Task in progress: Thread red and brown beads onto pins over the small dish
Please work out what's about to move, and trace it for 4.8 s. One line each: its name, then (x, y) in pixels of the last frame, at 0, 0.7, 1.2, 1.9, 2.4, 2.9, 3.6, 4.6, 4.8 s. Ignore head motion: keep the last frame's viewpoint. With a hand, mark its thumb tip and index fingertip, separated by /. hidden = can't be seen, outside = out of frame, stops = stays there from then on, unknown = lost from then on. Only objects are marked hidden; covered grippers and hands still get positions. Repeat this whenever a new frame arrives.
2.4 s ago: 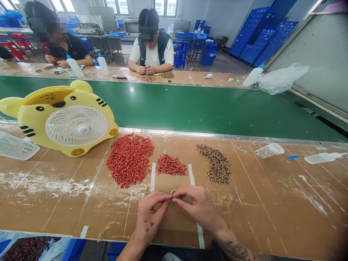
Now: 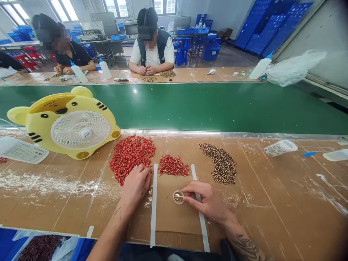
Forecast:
red bead: hidden (158, 172) (169, 197) stops
left hand: (148, 174)/(152, 173) (157, 176)/(163, 175) (170, 195)/(170, 193) (172, 197)/(171, 195) (172, 198)/(172, 195) (173, 198)/(172, 196) (172, 198)/(172, 196) stops
right hand: (184, 198)/(181, 196) (185, 197)/(184, 199) (179, 196)/(181, 202) (182, 196)/(185, 203) (182, 196)/(185, 202) (184, 193)/(183, 198) (184, 187)/(191, 200) (215, 161)/(211, 161) (216, 159)/(212, 161)

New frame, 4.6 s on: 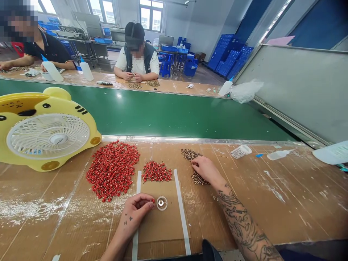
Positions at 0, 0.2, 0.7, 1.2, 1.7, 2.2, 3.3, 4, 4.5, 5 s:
red bead: (154, 202) (154, 203) (154, 203) (154, 202) (153, 201) (162, 206) (164, 207) (165, 208) (164, 206) hidden
brown metallic bead: hidden hidden hidden (195, 165) (194, 175) (167, 204) (165, 207) (166, 208) (165, 206) hidden
left hand: (154, 203)/(153, 202) (154, 203)/(153, 202) (153, 203)/(154, 202) (154, 203)/(154, 202) (153, 202)/(153, 200) (161, 208)/(163, 206) (162, 210)/(166, 210) (163, 209)/(167, 210) (162, 206)/(167, 205) (153, 174)/(158, 172)
right hand: (194, 165)/(191, 165) (195, 163)/(192, 165) (195, 166)/(194, 166) (198, 167)/(195, 165) (194, 175)/(194, 174) (168, 204)/(168, 204) (165, 209)/(164, 209) (165, 209)/(164, 210) (166, 206)/(163, 206) (172, 199)/(170, 200)

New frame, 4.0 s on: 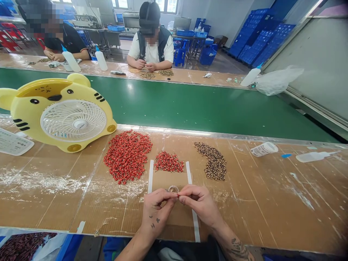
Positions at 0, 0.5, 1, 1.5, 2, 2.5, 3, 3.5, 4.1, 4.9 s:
red bead: hidden hidden hidden hidden hidden (157, 181) (161, 185) stops
left hand: (175, 197)/(180, 198) (175, 194)/(180, 194) (166, 163)/(171, 162) (145, 169)/(148, 170) (145, 168)/(150, 168) (157, 182)/(159, 183) (163, 187)/(162, 185) (161, 188)/(165, 185) (160, 188)/(165, 189) (160, 187)/(164, 186)
right hand: (178, 197)/(176, 198) (179, 195)/(176, 195) (185, 189)/(182, 189) (176, 185)/(173, 182) (176, 191)/(174, 192) (177, 190)/(177, 193) (175, 191)/(176, 195) (175, 187)/(176, 192) stops

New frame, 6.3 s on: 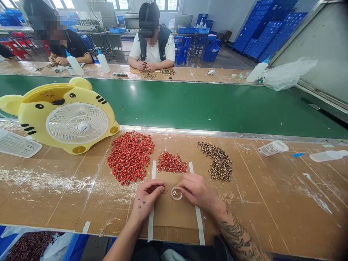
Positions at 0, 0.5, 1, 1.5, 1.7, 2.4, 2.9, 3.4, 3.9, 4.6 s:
left hand: (163, 187)/(164, 185) (165, 187)/(165, 183) (167, 188)/(168, 185) (168, 189)/(168, 186) (167, 189)/(167, 187) (165, 192)/(167, 192) (165, 190)/(165, 188) (166, 190)/(168, 189) (165, 189)/(165, 187) (164, 189)/(164, 186)
right hand: (178, 188)/(181, 193) (184, 182)/(185, 187) (180, 181)/(180, 187) (178, 183)/(179, 188) (178, 181)/(183, 191) (179, 193)/(181, 198) (184, 188)/(185, 192) (179, 186)/(180, 190) (180, 187)/(186, 194) (207, 156)/(204, 160)

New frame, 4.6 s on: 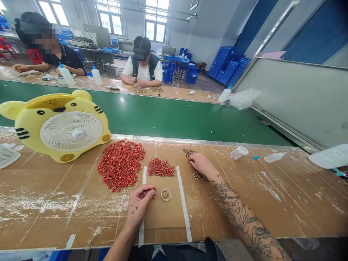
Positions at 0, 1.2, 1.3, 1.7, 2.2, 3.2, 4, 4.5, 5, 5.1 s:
red bead: (154, 191) (167, 178) (167, 178) (167, 181) (168, 179) hidden hidden hidden hidden hidden
left hand: (156, 190)/(155, 188) (166, 180)/(168, 178) (166, 181)/(169, 178) (165, 184)/(168, 181) (166, 182)/(170, 181) (139, 171)/(140, 175) (142, 169)/(144, 172) (144, 170)/(145, 174) (144, 169)/(149, 170) (146, 169)/(152, 169)
right hand: (192, 161)/(189, 164) (169, 179)/(168, 178) (169, 179)/(168, 178) (169, 181)/(167, 181) (169, 179)/(166, 181) (177, 167)/(174, 170) (168, 188)/(169, 191) (167, 192)/(168, 196) (169, 190)/(171, 195) (169, 191)/(171, 196)

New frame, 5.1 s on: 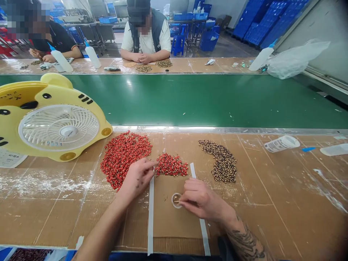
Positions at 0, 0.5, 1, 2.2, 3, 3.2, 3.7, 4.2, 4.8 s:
thin wooden pick: (177, 201) (177, 197) (180, 194) (177, 200) stops
red bead: (156, 167) (164, 192) (169, 194) stops
left hand: (151, 170)/(159, 170) (164, 193)/(164, 189) (169, 195)/(169, 192) stops
right hand: (180, 198)/(183, 203) (180, 196)/(182, 201) (188, 192)/(188, 196) (197, 180)/(201, 186) (210, 162)/(208, 165) (209, 163)/(207, 167) (208, 167)/(205, 169) (207, 170)/(206, 172) (205, 169)/(202, 173)

